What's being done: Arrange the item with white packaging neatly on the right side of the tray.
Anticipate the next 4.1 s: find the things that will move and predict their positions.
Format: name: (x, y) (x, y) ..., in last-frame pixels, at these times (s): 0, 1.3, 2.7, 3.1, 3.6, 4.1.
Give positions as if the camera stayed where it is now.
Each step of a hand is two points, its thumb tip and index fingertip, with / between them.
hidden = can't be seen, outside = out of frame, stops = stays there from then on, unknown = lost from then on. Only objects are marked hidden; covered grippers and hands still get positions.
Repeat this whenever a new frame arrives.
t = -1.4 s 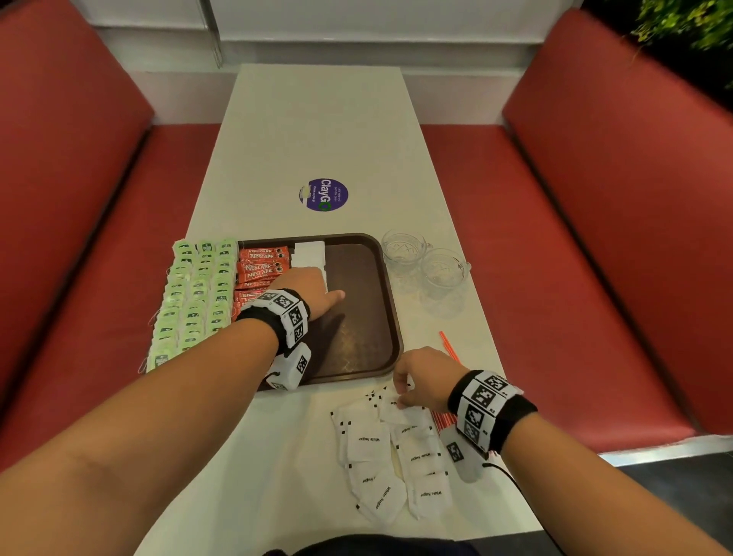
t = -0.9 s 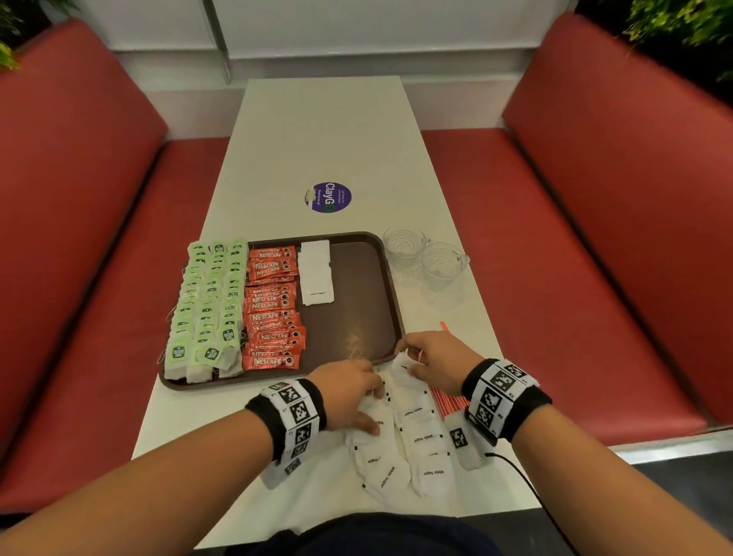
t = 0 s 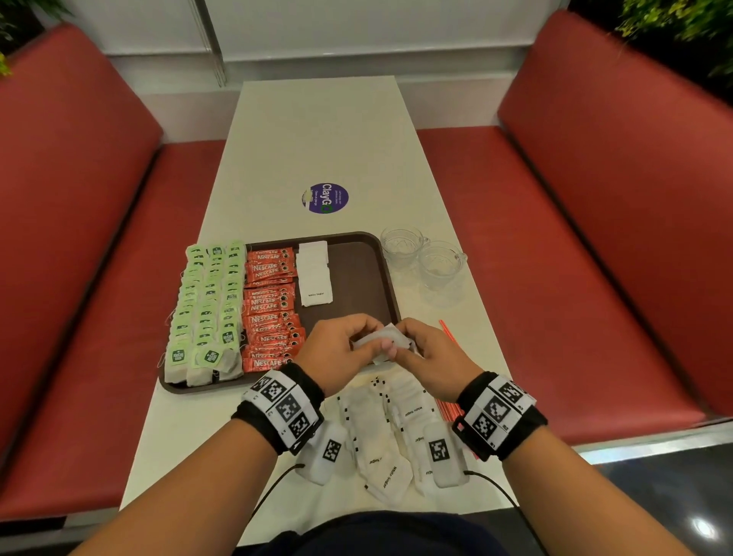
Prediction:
white sugar packet: (374, 338) (320, 303) hidden hidden hidden hidden
white sugar packet: (397, 337) (388, 313) (321, 313) (328, 307) (320, 311) (320, 311)
white sugar packet: hidden hidden hidden hidden (410, 381) (405, 347)
left hand: (390, 343)/(387, 337) (314, 295)/(297, 282) (313, 307)/(305, 295) (334, 304)/(323, 295) (410, 393)/(392, 379) (392, 364)/(389, 360)
right hand: (383, 345)/(388, 345) (391, 313)/(401, 318) (408, 406)/(407, 381) (410, 395)/(409, 379) (412, 381)/(405, 372) (395, 353)/(398, 335)

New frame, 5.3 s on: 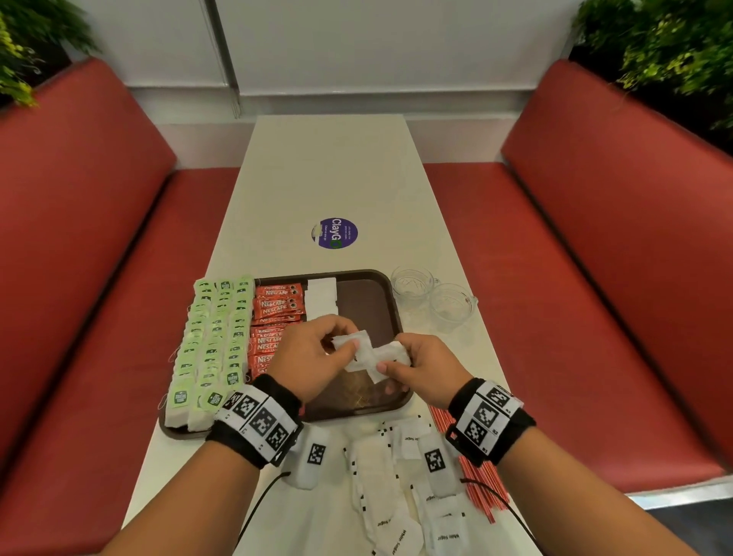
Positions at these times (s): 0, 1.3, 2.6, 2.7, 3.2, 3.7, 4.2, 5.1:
white sugar packet: (354, 347) (328, 359) (328, 360) (328, 373) (333, 370) hidden hidden hidden
white sugar packet: (387, 359) (390, 349) (392, 350) (391, 351) (392, 352) (382, 352) (327, 365) (340, 380)
left hand: (353, 344)/(357, 339) (323, 354)/(315, 344) (322, 352)/(318, 354) (323, 362)/(319, 362) (333, 375)/(329, 363) (370, 347)/(367, 346) (319, 364)/(317, 360) (346, 378)/(338, 365)
right hand: (381, 365)/(385, 362) (392, 357)/(383, 351) (394, 356)/(387, 354) (394, 357)/(385, 353) (395, 355)/(386, 350) (380, 356)/(380, 353) (400, 412)/(405, 389) (409, 433)/(413, 421)

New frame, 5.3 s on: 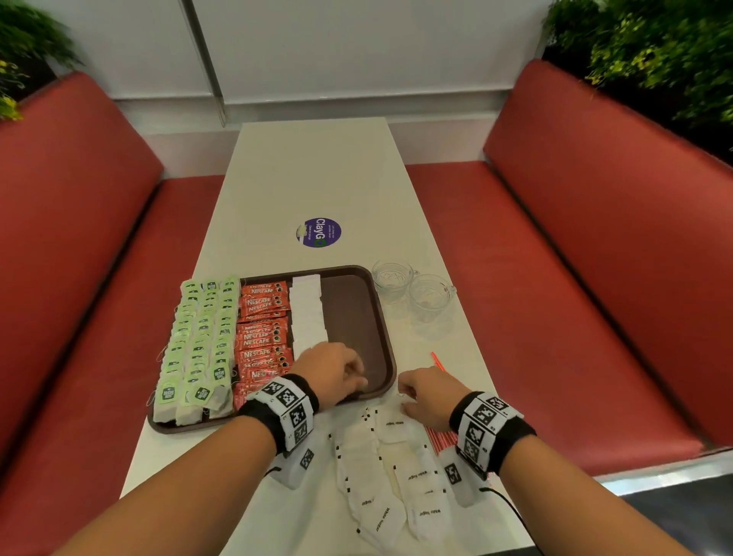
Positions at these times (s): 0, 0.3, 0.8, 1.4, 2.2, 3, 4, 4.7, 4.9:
white sugar packet: hidden hidden (387, 389) (342, 370) (313, 382) hidden hidden hidden hidden
white sugar packet: hidden (430, 392) (422, 387) (365, 366) (377, 358) (352, 351) (318, 387) stops
left hand: (367, 378)/(361, 373) (400, 427)/(402, 400) (391, 392)/(389, 389) (346, 369)/(344, 367) (308, 374)/(296, 359) (342, 352)/(342, 347) (323, 388)/(321, 374) (368, 442)/(365, 421) (367, 441)/(363, 426)
right hand: (401, 404)/(404, 399) (427, 396)/(418, 378) (425, 380)/(423, 382) (359, 368)/(357, 367) (377, 362)/(367, 350) (350, 351)/(355, 347) (377, 426)/(382, 397) (393, 418)/(396, 409) (399, 408)/(393, 397)

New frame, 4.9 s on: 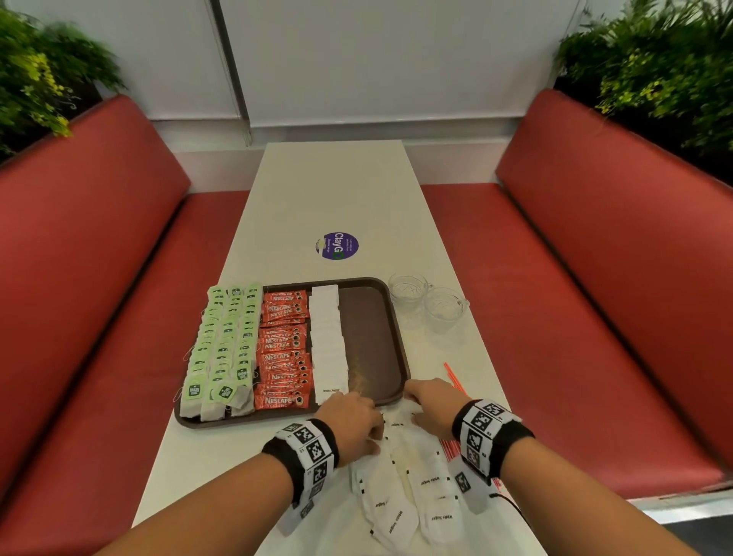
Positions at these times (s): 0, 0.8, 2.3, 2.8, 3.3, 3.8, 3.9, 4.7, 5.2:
white sugar packet: hidden (378, 377) (333, 394) stops
white sugar packet: hidden (402, 369) (371, 357) (354, 301) (351, 297) (354, 296) (355, 296) (349, 294) (349, 294)
left hand: (382, 444)/(378, 431) (373, 381)/(380, 374) (347, 384)/(335, 358) (339, 301)/(339, 303) (336, 288)/(336, 279) (353, 299)/(351, 293) (359, 295)/(355, 288) (381, 443)/(380, 429) (373, 407)/(382, 403)
right hand: (413, 414)/(407, 403) (383, 375)/(385, 373) (375, 347)/(378, 346) (395, 340)/(404, 329) (399, 352)/(404, 343) (397, 351)/(403, 341) (397, 352)/(406, 339) (397, 430)/(406, 406) (406, 414)/(406, 403)

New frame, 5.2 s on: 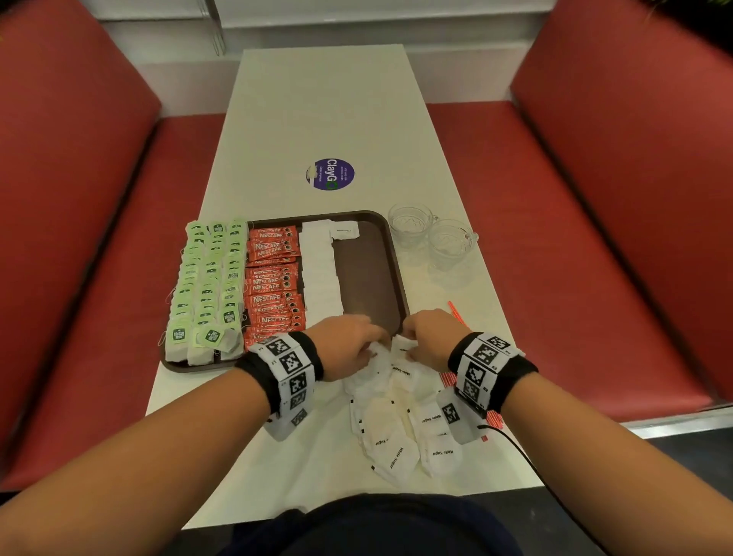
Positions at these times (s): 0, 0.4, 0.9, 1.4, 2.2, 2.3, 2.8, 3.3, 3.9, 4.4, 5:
white sugar packet: (377, 357) (372, 312) (366, 283) (344, 233) (350, 233) (350, 232) hidden hidden hidden hidden hidden
white sugar packet: (402, 346) (406, 316) (394, 281) (393, 270) (379, 259) (380, 258) (349, 233) stops
white sugar packet: hidden (369, 373) (369, 373) (369, 373) (369, 373) (369, 373) (369, 373) (369, 373) (369, 373) (371, 354) (374, 328)
white sugar packet: hidden (402, 371) (402, 371) (402, 371) (402, 371) (402, 371) (402, 371) (402, 371) (402, 371) (401, 354) (399, 331)
left hand: (372, 349)/(382, 345) (365, 316)/(359, 312) (360, 284)/(357, 284) (341, 232)/(330, 219) (346, 231)/(346, 232) (351, 221)/(349, 223) (346, 225)/(341, 226) (349, 234)/(347, 228) (381, 279)/(379, 275) (375, 386)/(387, 358) (369, 328)/(363, 323)
right hand: (407, 355)/(407, 344) (403, 319)/(406, 318) (378, 291)/(384, 291) (390, 265)/(397, 274) (387, 260)/(389, 255) (388, 260)/(389, 255) (390, 265)/(397, 261) (398, 280)/(403, 271) (396, 303)/(401, 293) (398, 377)/(406, 353) (405, 335)/(409, 341)

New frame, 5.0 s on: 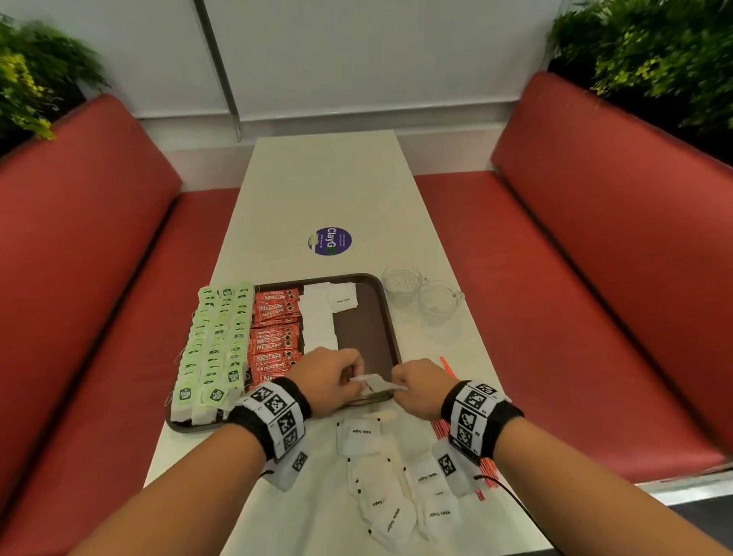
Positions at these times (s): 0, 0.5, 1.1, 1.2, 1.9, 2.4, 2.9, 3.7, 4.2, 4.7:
white sugar packet: (369, 384) (363, 359) (340, 301) (343, 299) (352, 305) (353, 306) hidden hidden hidden hidden
white sugar packet: (392, 386) (387, 349) (374, 318) (377, 320) (377, 314) (380, 317) (377, 305) (349, 305) (353, 309) (344, 311)
left hand: (364, 384)/(358, 380) (359, 365)/(353, 362) (337, 303)/(332, 297) (339, 300)/(334, 291) (349, 305)/(347, 301) (354, 298)/(359, 293) (375, 311)/(373, 311) (347, 308)/(346, 299) (362, 317)/(359, 309) (387, 465)/(390, 441)
right hand: (398, 390)/(401, 396) (373, 350)/(370, 347) (375, 319)/(380, 326) (373, 316)/(379, 324) (376, 317)/(378, 318) (378, 322)/(378, 317) (373, 306)/(377, 304) (392, 347)/(396, 334) (390, 350)/(402, 332) (406, 467)/(404, 433)

